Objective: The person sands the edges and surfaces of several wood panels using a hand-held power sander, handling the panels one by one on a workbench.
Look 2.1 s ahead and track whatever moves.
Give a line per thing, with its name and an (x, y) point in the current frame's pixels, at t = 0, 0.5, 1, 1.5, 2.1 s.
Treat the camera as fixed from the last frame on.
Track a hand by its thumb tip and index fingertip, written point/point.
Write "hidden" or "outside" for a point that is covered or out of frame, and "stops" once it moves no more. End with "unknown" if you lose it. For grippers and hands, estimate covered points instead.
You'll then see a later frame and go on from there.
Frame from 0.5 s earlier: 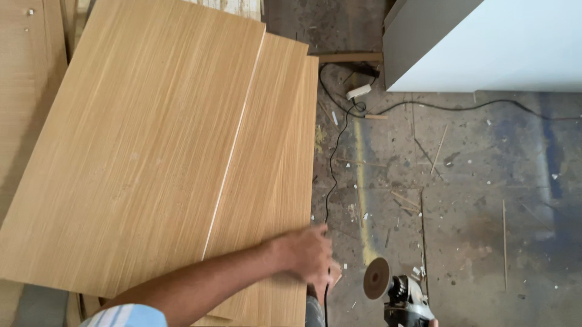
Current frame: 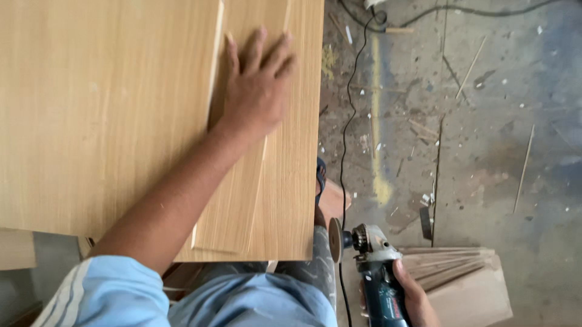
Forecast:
teal angle grinder with sanding disc: (377, 277) (356, 297) (354, 264) (358, 241) (361, 158)
narrow oak-veneer panel: (244, 114) (221, 114) (228, 104) stops
wide oak-veneer panel with white edge: (100, 104) (105, 116) (93, 97) stops
left hand: (284, 95)/(299, 58) (268, 114)/(265, 62) (265, 113)/(274, 82) (263, 116)/(274, 79) (261, 125)/(276, 85)
right hand: (397, 264)/(362, 291) (369, 273)/(346, 284) (366, 233)/(340, 248) (367, 206)/(339, 225) (375, 109)/(346, 142)

